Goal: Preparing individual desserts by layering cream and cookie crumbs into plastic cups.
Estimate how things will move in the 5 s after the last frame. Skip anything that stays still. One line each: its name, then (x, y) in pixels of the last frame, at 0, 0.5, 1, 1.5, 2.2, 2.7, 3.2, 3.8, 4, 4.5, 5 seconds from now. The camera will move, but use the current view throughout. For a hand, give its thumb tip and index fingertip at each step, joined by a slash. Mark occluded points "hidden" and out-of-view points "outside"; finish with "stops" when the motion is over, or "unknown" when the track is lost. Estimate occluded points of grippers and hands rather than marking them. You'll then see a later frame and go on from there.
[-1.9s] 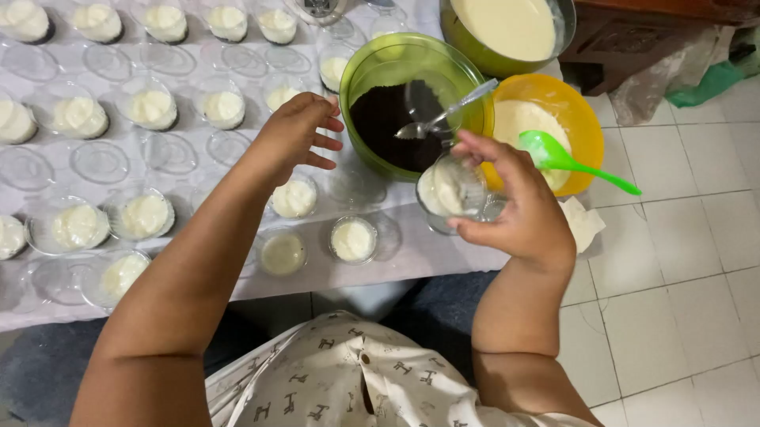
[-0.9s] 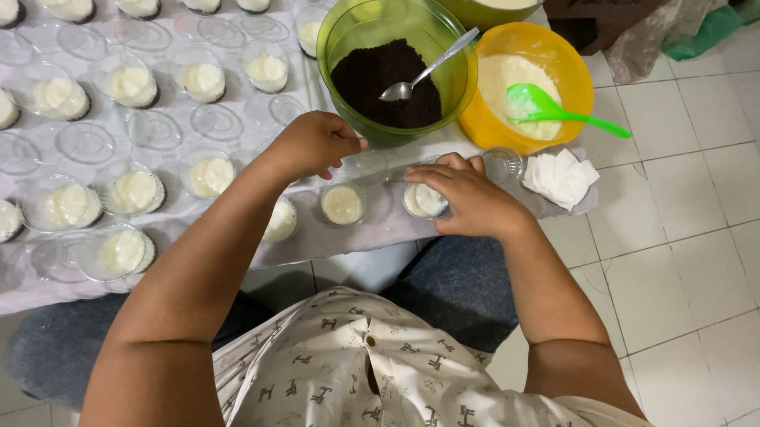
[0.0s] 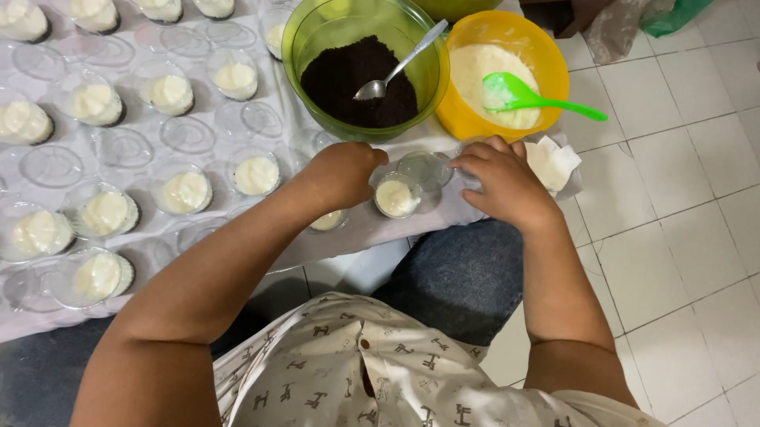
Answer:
clear plastic cup with hinged lid: (473, 152) (488, 156) (527, 161) (520, 161) (458, 123) (470, 124) (393, 95) (327, 81) (306, 75) (297, 70) (296, 71)
metal spoon: (398, 68) (398, 68) (398, 68) (398, 68) (398, 68) (398, 68) (398, 68) (398, 68) (404, 76) (407, 63) (410, 48)
left hand: (363, 186)/(381, 164) (367, 174)/(376, 171) (374, 165)/(380, 168) (407, 182)/(404, 167) (470, 147)/(453, 110) (477, 158)/(461, 102) (400, 90)/(383, 61) (317, 50)/(331, 47) (297, 48)/(325, 46) (297, 55)/(325, 50) (292, 54)/(324, 52)
right hand: (463, 196)/(454, 169) (482, 183)/(484, 180) (513, 185)/(514, 182) (518, 174)/(527, 168) (470, 168)/(479, 158) (489, 150)/(492, 146) (492, 179)/(496, 181) (444, 80)/(445, 79) (422, 70)/(421, 64) (451, 44)/(458, 50) (433, 39)/(436, 41)

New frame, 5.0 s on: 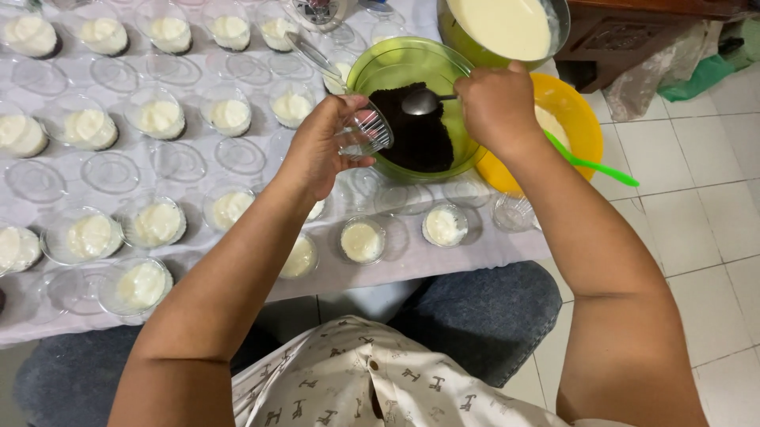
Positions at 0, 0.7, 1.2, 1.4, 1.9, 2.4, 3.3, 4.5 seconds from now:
clear plastic cup with hinged lid: (366, 130) (360, 126) (368, 117) (395, 103) (410, 113) (410, 116) (392, 159) (351, 106)
metal spoon: (445, 98) (440, 112) (464, 99) (483, 80) (460, 93) (455, 103) (404, 125) (441, 138)
left hand: (344, 103)/(369, 100) (342, 97)/(360, 95) (342, 85)/(364, 79) (378, 69)/(397, 66) (378, 77)/(419, 70) (383, 116)/(401, 65) (392, 115)/(417, 157) (314, 88)/(349, 65)
right hand: (467, 91)/(469, 93) (456, 121)/(452, 115) (489, 106)/(485, 102) (518, 88)/(512, 77) (493, 89)/(494, 85) (498, 90)/(497, 90) (438, 92)/(439, 95) (456, 143)/(448, 140)

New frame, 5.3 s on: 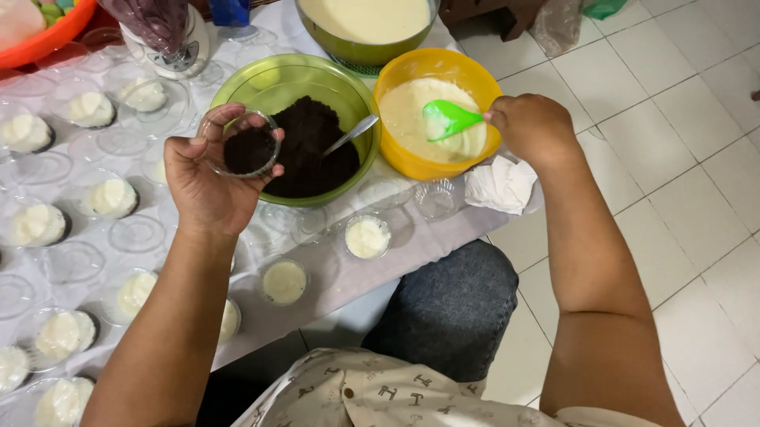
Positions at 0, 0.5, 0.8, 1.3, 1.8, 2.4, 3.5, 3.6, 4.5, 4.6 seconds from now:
clear plastic cup with hinged lid: (247, 145) (255, 144) (261, 146) (304, 124) (382, 95) (444, 81) (429, 83) (427, 82) (413, 85) (402, 79)
green plastic spoon: (475, 117) (441, 103) (444, 119) (484, 113) (528, 103) (559, 42) (530, 56) (534, 49) (565, 65) (537, 97)
left hand: (196, 139)/(234, 108) (204, 135)/(244, 105) (211, 136)/(253, 108) (260, 103)/(295, 88) (356, 54)/(390, 66) (415, 31)/(452, 44) (388, 42)/(427, 60) (387, 41)/(431, 56) (373, 46)/(416, 56) (361, 45)/(404, 53)
right hand: (493, 112)/(497, 118) (455, 99)/(453, 103) (460, 117)/(451, 117) (498, 115)/(494, 108) (547, 113)/(539, 106) (572, 49)/(571, 35) (545, 63)/(544, 51) (549, 59)/(547, 44) (583, 86)/(579, 72) (562, 108)/(557, 100)

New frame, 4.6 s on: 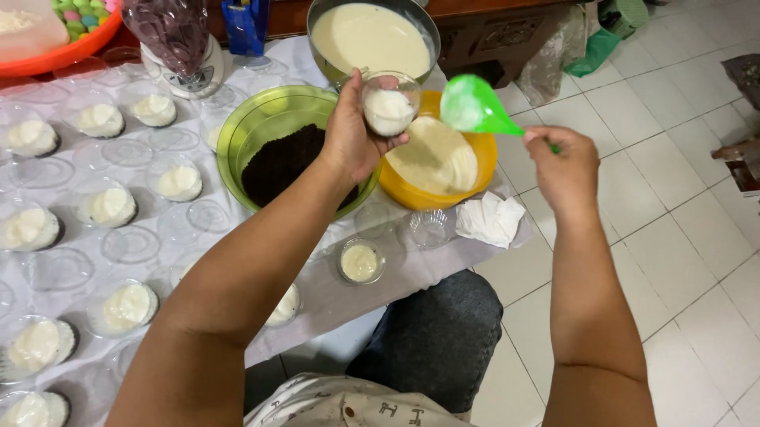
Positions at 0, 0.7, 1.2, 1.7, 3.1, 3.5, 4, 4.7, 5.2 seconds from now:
clear plastic cup with hinged lid: (388, 104) (381, 122) (331, 89) (293, 10) (267, 56) stops
clear plastic cup with hinged lid: (431, 227) (431, 227) (431, 227) (431, 227) (431, 227) (431, 227) (410, 211) (256, 162) (201, 161)
green plastic spoon: (511, 128) (441, 154) stops
left hand: (352, 72)/(391, 81) (352, 78)/(389, 100) (274, 77)/(315, 87) (293, 165)/(292, 161) (287, 175)/(287, 169) (287, 168)/(285, 162) (281, 167)/(278, 162) (251, 137)/(251, 117) (173, 136)/(195, 126)
right hand: (532, 139)/(528, 132) (390, 150)/(405, 69) (341, 107)/(328, 28) (286, 28)/outside (328, 52)/(321, 12) (382, 255)/(377, 221) (415, 235)/(414, 221) (271, 196)/(261, 158) (335, 152)/(329, 152)

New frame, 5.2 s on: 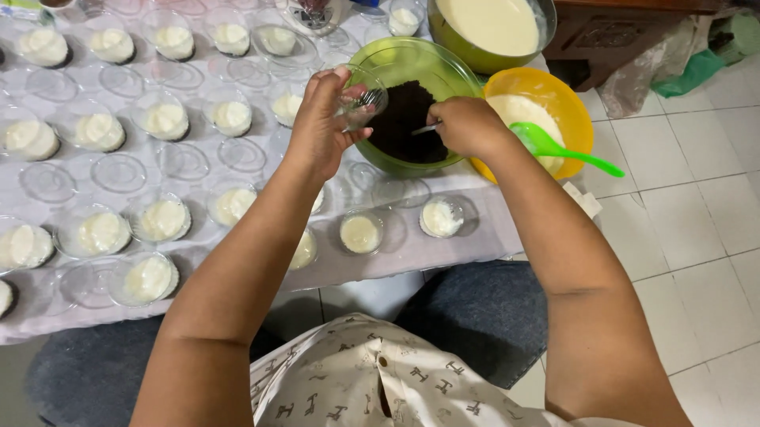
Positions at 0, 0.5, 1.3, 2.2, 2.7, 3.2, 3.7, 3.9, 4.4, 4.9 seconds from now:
clear plastic cup with hinged lid: (359, 103) (352, 104) (371, 88) (401, 116) (402, 155) (385, 108) (378, 99) (366, 99) (374, 116) (383, 113)
metal spoon: (430, 127) (447, 107) (473, 45) (439, 102) (422, 121) (423, 116) (413, 105) (426, 92) (457, 129) (448, 131)
left hand: (337, 74)/(345, 71) (324, 67)/(344, 69) (336, 39)/(379, 51) (384, 65)/(416, 89) (414, 106)/(426, 154) (367, 114)/(377, 68) (358, 105)/(362, 67) (341, 87)/(355, 59) (347, 77)/(389, 91) (353, 71)/(389, 93)
right hand: (445, 127)/(436, 126) (468, 113)/(469, 108) (511, 45)/(509, 45) (467, 96)/(468, 92) (449, 99)/(446, 103) (462, 113)/(456, 107) (447, 110)/(444, 104) (469, 93)/(460, 82) (474, 133)/(468, 129) (576, 158)/(571, 158)

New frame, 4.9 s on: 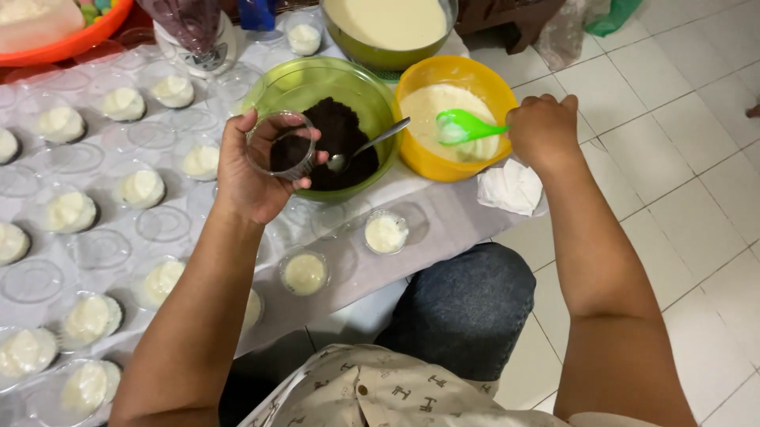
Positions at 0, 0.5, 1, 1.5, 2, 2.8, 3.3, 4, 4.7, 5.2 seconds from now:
clear plastic cup with hinged lid: (284, 147) (287, 142) (283, 144) (283, 142) (296, 136) (385, 110) (414, 92) (449, 94) stops
green plastic spoon: (493, 129) (467, 103) (463, 119) (461, 125) (488, 112) (529, 109) (572, 85) (590, 61) (586, 48) (577, 55)
left hand: (246, 108)/(294, 119) (254, 103)/(299, 116) (249, 103)/(293, 117) (249, 103)/(292, 117) (264, 93)/(306, 110) (365, 62)/(393, 86) (395, 48)/(418, 71) (431, 42)/(459, 73) (424, 40)/(462, 54) (419, 41)/(455, 53)
right hand: (518, 127)/(514, 127) (475, 104)/(468, 109) (469, 122)/(459, 121) (465, 124)/(454, 124) (489, 111)/(483, 109) (527, 115)/(523, 110) (575, 91)/(569, 86) (595, 69)/(585, 62) (569, 56)/(570, 45) (562, 65)/(564, 51)

